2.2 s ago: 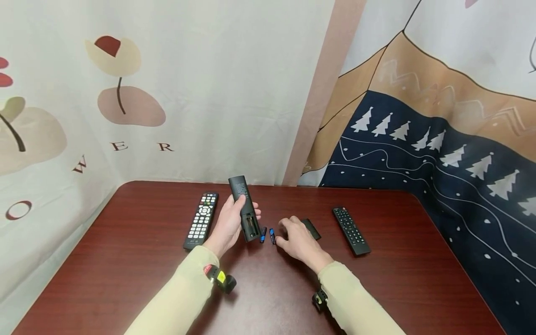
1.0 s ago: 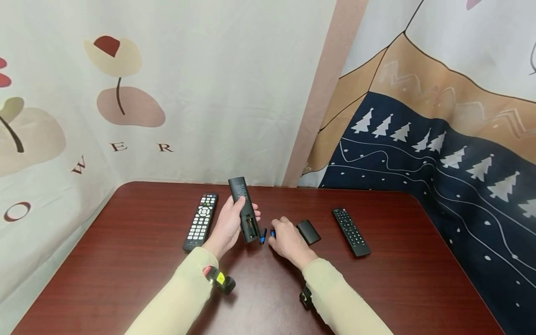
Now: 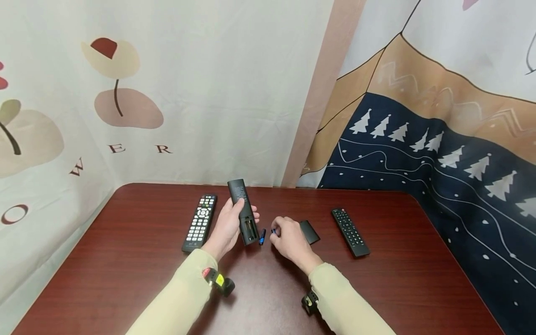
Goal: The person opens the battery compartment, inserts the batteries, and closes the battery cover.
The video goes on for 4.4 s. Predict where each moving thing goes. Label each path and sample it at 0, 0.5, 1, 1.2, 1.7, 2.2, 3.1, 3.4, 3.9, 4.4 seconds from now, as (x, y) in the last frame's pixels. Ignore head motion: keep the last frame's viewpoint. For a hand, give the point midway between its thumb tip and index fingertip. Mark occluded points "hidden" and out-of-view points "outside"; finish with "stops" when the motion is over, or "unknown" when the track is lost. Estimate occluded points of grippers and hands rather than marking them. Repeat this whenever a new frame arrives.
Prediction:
blue and black battery: (275, 231) (271, 228) (266, 226) (263, 225) (259, 226) (255, 226) (255, 227) (255, 230) stops
right hand: (266, 234) (263, 230) (258, 226) (254, 226) (252, 226) (248, 226) (246, 227) (246, 230) (240, 233) (240, 233)

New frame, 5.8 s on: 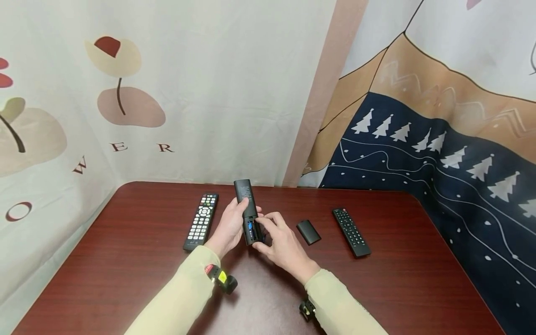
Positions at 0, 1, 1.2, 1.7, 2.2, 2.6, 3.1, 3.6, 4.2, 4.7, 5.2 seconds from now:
right hand: (247, 233) (257, 232) (257, 234) (255, 237) (253, 237) (254, 241) (256, 241) (258, 240) (260, 238) (260, 236) (255, 236)

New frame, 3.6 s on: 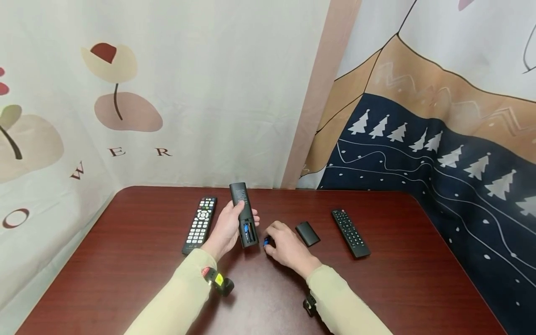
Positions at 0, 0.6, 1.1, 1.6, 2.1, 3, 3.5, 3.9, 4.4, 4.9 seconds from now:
blue and black battery: (266, 241) (269, 240) (268, 237) (261, 236) (258, 236) (257, 237) (257, 236) stops

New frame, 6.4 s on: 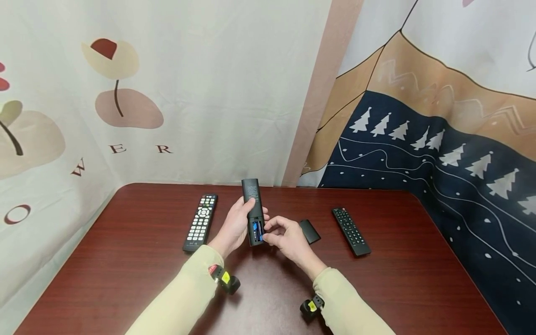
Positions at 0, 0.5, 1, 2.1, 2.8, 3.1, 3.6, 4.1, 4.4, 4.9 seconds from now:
black battery cover: (309, 232) (309, 232) (309, 232) (309, 232) (303, 228) (301, 229) (300, 228) stops
right hand: (256, 234) (264, 232) (271, 230) (288, 228) (295, 230) (295, 230) (298, 230) (299, 233) (298, 234) (292, 231)

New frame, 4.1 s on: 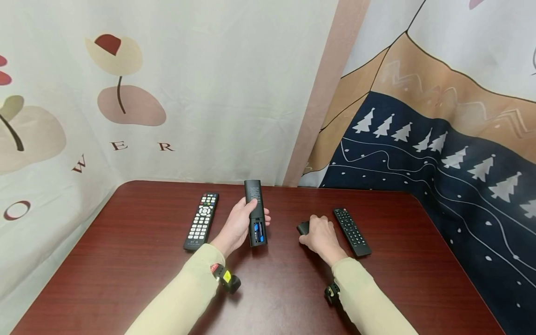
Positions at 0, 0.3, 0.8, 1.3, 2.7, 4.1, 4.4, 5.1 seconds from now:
black battery cover: (304, 229) (304, 229) (301, 228) (299, 228) (278, 234) (273, 228) stops
right hand: (300, 233) (299, 234) (293, 231) (289, 228) (266, 235) (259, 231) stops

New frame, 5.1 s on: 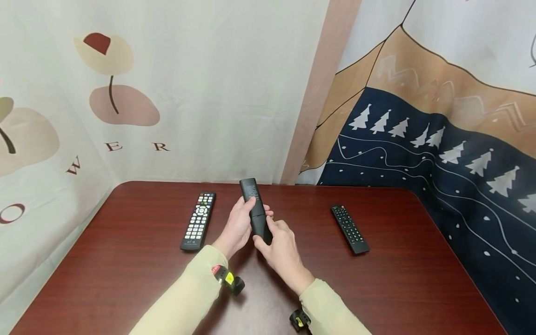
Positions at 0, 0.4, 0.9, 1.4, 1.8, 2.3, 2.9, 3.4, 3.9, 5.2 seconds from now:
long black remote control: (255, 211) (253, 211) (254, 210) (256, 209) (256, 209) (257, 209) (256, 208) (249, 210) (237, 208) (206, 210)
black battery cover: (261, 229) (259, 229) (259, 228) (261, 227) (261, 226) (262, 228) (259, 227) (252, 230) (239, 229) (206, 231)
left hand: (248, 195) (246, 194) (247, 194) (249, 197) (248, 198) (248, 199) (248, 199) (241, 200) (230, 199) (200, 201)
right hand: (254, 226) (250, 229) (250, 227) (251, 227) (251, 227) (251, 230) (250, 231) (252, 235) (261, 231) (292, 220)

